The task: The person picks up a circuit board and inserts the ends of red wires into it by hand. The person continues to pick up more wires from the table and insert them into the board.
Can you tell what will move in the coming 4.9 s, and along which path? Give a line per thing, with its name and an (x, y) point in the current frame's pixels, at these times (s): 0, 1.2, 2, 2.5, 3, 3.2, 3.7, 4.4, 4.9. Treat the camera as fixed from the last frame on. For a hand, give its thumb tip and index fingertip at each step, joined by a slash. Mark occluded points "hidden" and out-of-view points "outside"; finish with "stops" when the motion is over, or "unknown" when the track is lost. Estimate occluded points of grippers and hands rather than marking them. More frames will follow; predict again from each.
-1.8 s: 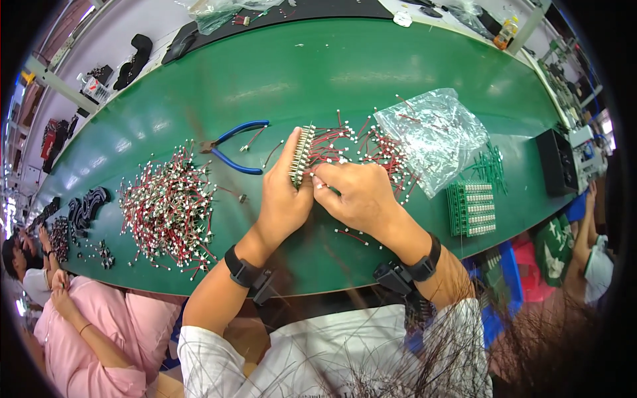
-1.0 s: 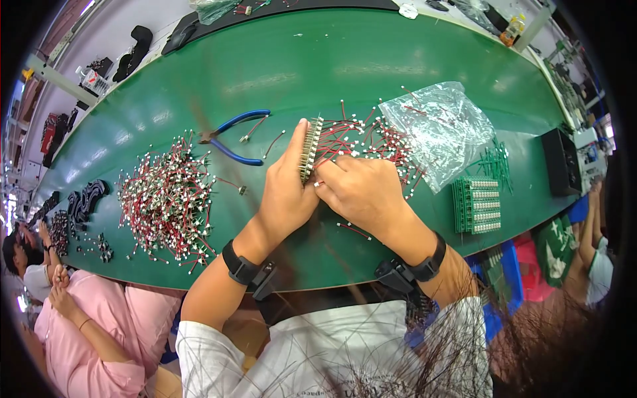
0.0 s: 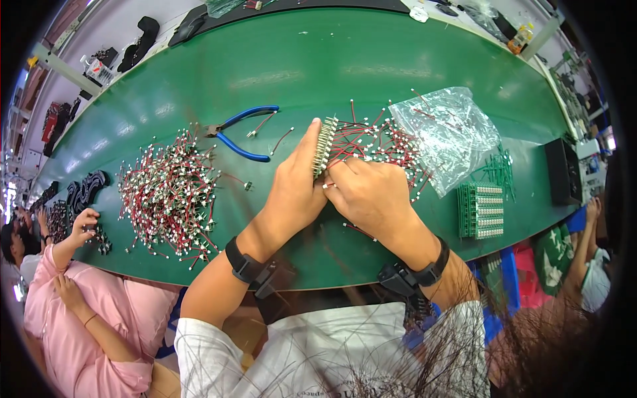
green circuit board with white sockets: (324, 148) (324, 145) (290, 131) (285, 129) (301, 135) (304, 137) (313, 139) (319, 138) (322, 137)
small handful of red wires: (327, 184) (334, 180) (335, 160) (342, 166) (344, 170) (339, 171) (337, 172) (334, 180) (336, 182)
left hand: (326, 169)/(317, 115) (320, 166)/(319, 114) (300, 147)/(292, 109) (295, 142)/(282, 106) (307, 152)/(293, 112) (309, 153)/(295, 112) (317, 159)/(308, 116) (323, 159)/(310, 117) (323, 160)/(311, 114)
right hand: (331, 183)/(340, 178) (332, 176)/(338, 173) (335, 163)/(335, 153) (335, 169)/(330, 161) (330, 177)/(324, 167) (329, 175)/(325, 166) (322, 166)/(326, 162) stops

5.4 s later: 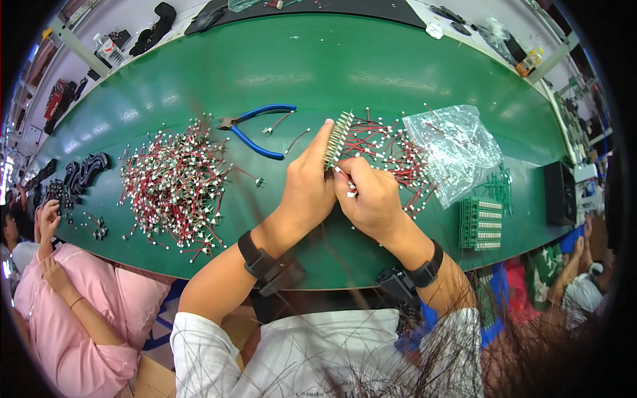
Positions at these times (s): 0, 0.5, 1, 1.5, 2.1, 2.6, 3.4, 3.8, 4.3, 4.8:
green circuit board with white sockets: (338, 141) (340, 141) (340, 141) (341, 141) (340, 139) (301, 131) (325, 151) (335, 153) stops
small handful of red wires: (350, 185) (352, 184) (353, 184) (352, 184) (349, 184) (369, 167) (367, 166) (378, 159) (374, 165) (373, 166)
left hand: (336, 163)/(331, 119) (337, 162)/(332, 119) (333, 163)/(330, 118) (336, 164)/(332, 119) (335, 163)/(331, 118) (312, 144)/(311, 121) (333, 168)/(340, 141) (342, 172)/(344, 134) (345, 176)/(344, 133) (344, 177)/(345, 133)
right hand: (336, 175)/(342, 170) (337, 174)/(343, 169) (336, 171)/(343, 170) (339, 172)/(343, 171) (335, 170)/(341, 170) (358, 160)/(362, 155) (357, 164)/(356, 153) (366, 156)/(373, 151) (358, 159)/(373, 153) (359, 161)/(376, 154)

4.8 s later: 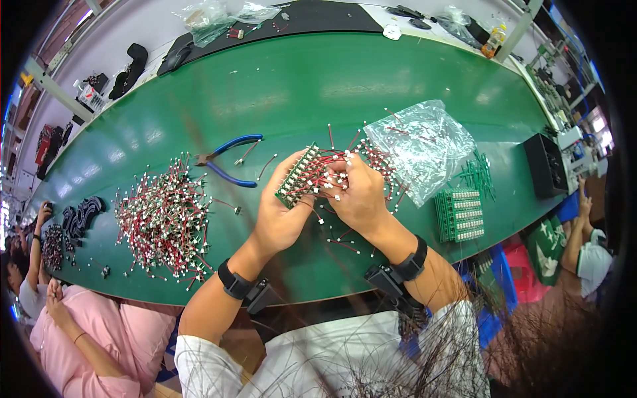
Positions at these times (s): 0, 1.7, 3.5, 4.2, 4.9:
green circuit board with white sockets: (300, 176) (280, 165) (293, 174) (293, 175) (299, 176)
left hand: (312, 194)/(307, 153) (292, 176)/(281, 142) (310, 189)/(299, 150) (309, 191)/(301, 150) (305, 196)/(304, 153)
right hand: (325, 177)/(339, 168) (323, 173)/(325, 169) stops

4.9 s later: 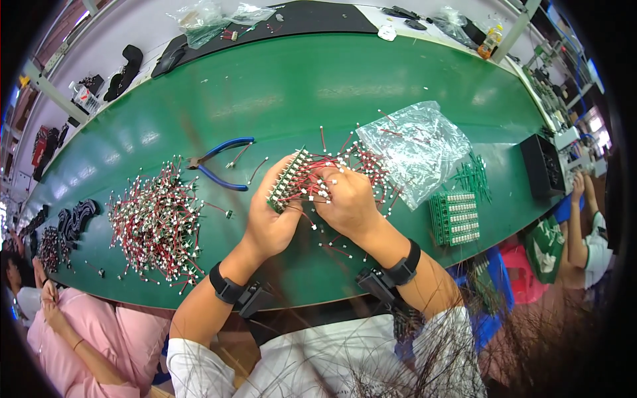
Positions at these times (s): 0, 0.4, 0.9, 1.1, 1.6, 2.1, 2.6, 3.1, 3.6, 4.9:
green circuit board with white sockets: (290, 180) (278, 173) (264, 166) (263, 166) (270, 168) (277, 172) (284, 178) (277, 172) (282, 176) (290, 178)
small handful of red wires: (325, 186) (325, 178) (318, 180) (317, 182) (304, 184) (314, 183) (322, 182) (317, 182) (320, 184) (324, 184)
left hand: (297, 200)/(294, 156) (291, 183)/(282, 149) (275, 173)/(267, 143) (276, 175)/(266, 143) (282, 179)/(271, 145) (292, 185)/(281, 148) (298, 195)/(291, 155) (292, 187)/(281, 149) (295, 191)/(285, 153) (297, 195)/(295, 154)
right hand: (315, 188)/(316, 172) (314, 173)/(320, 162) (314, 179)/(308, 174) (313, 185)/(309, 175) (309, 186)/(302, 179) (309, 183)/(308, 172) (311, 181)/(318, 175) stops

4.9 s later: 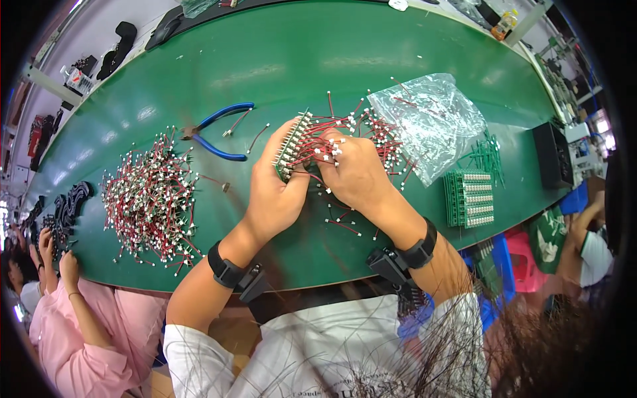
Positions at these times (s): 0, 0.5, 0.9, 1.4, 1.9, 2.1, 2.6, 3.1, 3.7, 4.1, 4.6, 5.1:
green circuit board with white sockets: (294, 146) (260, 133) (268, 136) (281, 139) (291, 143) (299, 145) (294, 144) (289, 144) (291, 143) (290, 143) (293, 143) (299, 145)
small handful of red wires: (331, 154) (328, 135) (320, 155) (324, 149) (329, 154) (333, 156) (329, 155) (323, 154) (327, 154) (328, 156) (329, 155) (333, 155)
left hand: (301, 166)/(299, 119) (273, 143)/(269, 113) (281, 146)/(273, 112) (298, 153)/(284, 114) (303, 159)/(293, 117) (304, 163)/(299, 116) (300, 165)/(294, 115) (300, 162)/(293, 117) (303, 159)/(293, 114) (303, 160)/(293, 115) (303, 162)/(297, 118) (305, 165)/(302, 119)
right hand: (318, 153)/(320, 146) (329, 138)/(323, 131) (312, 155)/(306, 145) (316, 146)/(313, 141) (314, 159)/(315, 147) (312, 159)/(310, 152) (313, 160)/(315, 139) (313, 157)/(314, 143) (311, 160)/(314, 141) (309, 162)/(312, 144) (314, 158)/(317, 139) (314, 157)/(312, 145)

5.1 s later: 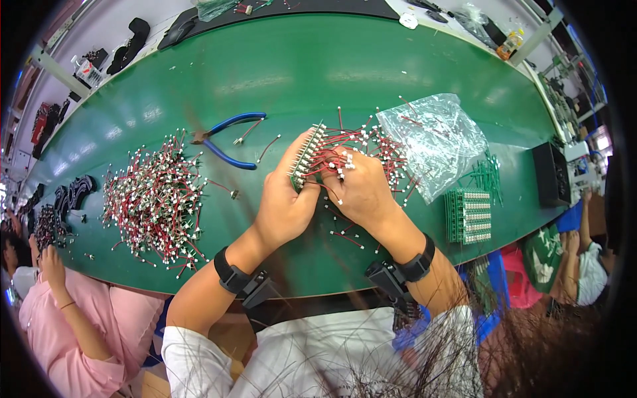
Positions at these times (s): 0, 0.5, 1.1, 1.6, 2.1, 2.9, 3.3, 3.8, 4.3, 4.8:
green circuit board with white sockets: (309, 157) (275, 135) (288, 147) (297, 150) (307, 158) (292, 150) (269, 138) (275, 138) (276, 136) (266, 134)
small handful of red wires: (340, 169) (337, 160) (334, 164) (332, 173) (340, 171) (329, 158) (332, 167) hidden hidden hidden
bunch of red wires with white plugs: hidden (345, 223) (345, 223) (345, 223) (345, 223) (345, 223) (345, 223) (344, 205) (334, 200) (370, 158)
left hand: (313, 177)/(313, 133) (288, 148)/(278, 115) (302, 163)/(291, 123) (312, 170)/(308, 129) (312, 178)/(312, 132) (305, 167)/(301, 128) (282, 152)/(273, 122) (287, 150)/(276, 114) (287, 148)/(276, 112) (277, 144)/(264, 112)
right hand: (322, 170)/(321, 158) (346, 153)/(333, 143) (326, 162)/(328, 160) (318, 170)/(327, 170) (322, 173)/(328, 164) (328, 164)/(329, 151) (342, 165)/(331, 155) (347, 227)/(355, 167) (347, 200)/(353, 192) (367, 131)/(363, 132)

